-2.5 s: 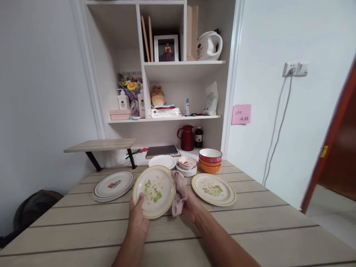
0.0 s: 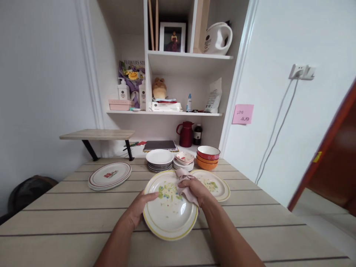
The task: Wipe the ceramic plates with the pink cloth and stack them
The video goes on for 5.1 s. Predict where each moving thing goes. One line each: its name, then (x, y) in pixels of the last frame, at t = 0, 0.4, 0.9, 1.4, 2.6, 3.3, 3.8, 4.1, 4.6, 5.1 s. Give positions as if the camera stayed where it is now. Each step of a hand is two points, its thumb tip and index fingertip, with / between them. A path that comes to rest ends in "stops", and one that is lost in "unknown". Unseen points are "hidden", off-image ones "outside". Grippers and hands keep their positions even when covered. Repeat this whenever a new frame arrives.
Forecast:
yellow-rimmed plate with green floral pattern: (170, 205) (161, 182) (163, 187) (172, 202) (167, 207) (155, 195) (165, 180) (161, 182) (167, 192) (164, 195)
pink cloth: (186, 186) (179, 187) (184, 189) (191, 189) (186, 191) (176, 188) (177, 191) (178, 196) (186, 186) (178, 189)
left hand: (160, 194)/(164, 190) (152, 184)/(150, 177) (154, 187)/(150, 179) (158, 194)/(158, 182) (155, 192)/(158, 188) (144, 182)/(154, 179) (147, 181)/(150, 177) (149, 186)/(144, 179) (155, 188)/(151, 176) (151, 186)/(156, 181)
right hand: (180, 187)/(178, 181) (173, 179)/(174, 174) (177, 184)/(177, 179) (184, 189)/(181, 184) (178, 192)/(176, 187) (170, 183)/(170, 178) (173, 183)/(177, 177) (171, 185)/(174, 181) (180, 184)/(181, 181) unknown

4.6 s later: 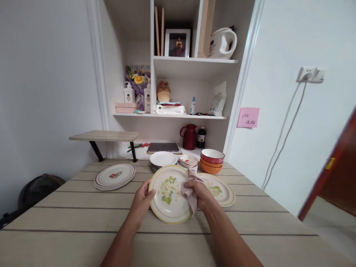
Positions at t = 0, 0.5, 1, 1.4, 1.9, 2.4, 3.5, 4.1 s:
yellow-rimmed plate with green floral pattern: (171, 194) (168, 197) (174, 211) (166, 201) (165, 199) (169, 205) (169, 198) (165, 195)
pink cloth: (191, 188) (183, 192) (174, 195) (167, 194) (174, 200) (166, 181) (158, 205) (163, 208)
left hand: (160, 190)/(156, 178) (155, 187)/(160, 183) (163, 192)/(169, 191) (156, 188)/(158, 181) (155, 188)/(162, 185) (156, 184)/(164, 182) (149, 183)/(165, 183) (148, 183)/(163, 182)

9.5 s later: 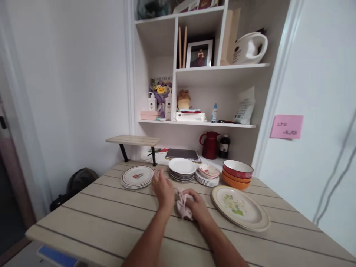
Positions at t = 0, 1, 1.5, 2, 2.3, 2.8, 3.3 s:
pink cloth: (184, 204) (190, 204) (189, 204) (188, 204) (189, 204) (202, 207) (204, 207)
red-rimmed plate with red motif: (138, 176) (138, 176) (138, 178) (144, 178) (150, 180) (178, 195) (182, 190)
left hand: (166, 181)/(164, 171) (139, 190)/(143, 184) (140, 188)/(143, 188) (144, 187)/(148, 186) (151, 188)/(154, 187) (177, 211)/(184, 210) (171, 201)/(173, 186)
right hand: (186, 202)/(183, 197) (190, 202)/(188, 196) (189, 202)/(187, 197) (189, 201)/(187, 196) (190, 201)/(188, 196) (191, 192)/(189, 193) (196, 194)/(196, 184)

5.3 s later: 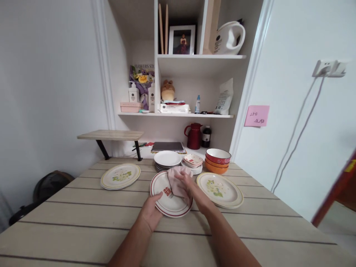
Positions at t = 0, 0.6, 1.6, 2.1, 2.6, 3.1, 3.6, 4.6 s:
pink cloth: (179, 182) (184, 185) (169, 191) (174, 193) (179, 190) (178, 200) (179, 181) (184, 188)
left hand: (167, 193)/(170, 188) (167, 198)/(170, 190) (167, 194)/(169, 186) (167, 196)/(169, 187) (167, 197)/(171, 188) (166, 189)/(170, 185) (166, 188)/(171, 184) (155, 183)/(170, 180)
right hand: (185, 176)/(178, 177) (188, 182)/(193, 165) (175, 186)/(174, 194) (181, 183)/(176, 175) (180, 195)/(175, 180) (182, 210)/(172, 198) (182, 187)/(179, 177) (187, 189)/(183, 180)

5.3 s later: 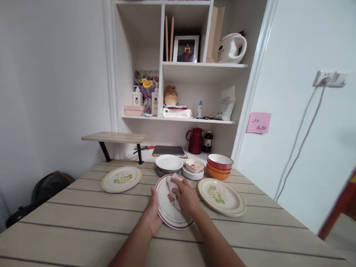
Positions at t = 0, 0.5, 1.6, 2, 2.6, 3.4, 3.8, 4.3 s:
pink cloth: (174, 189) (178, 182) (186, 199) (172, 220) (185, 194) (177, 184) (163, 206) (189, 214)
right hand: (175, 191)/(171, 181) (179, 186)/(178, 174) (189, 199)/(183, 190) (171, 218)/(163, 209) (185, 192)/(182, 185) (177, 183)/(177, 175) (160, 203)/(153, 193) (192, 217)/(180, 208)

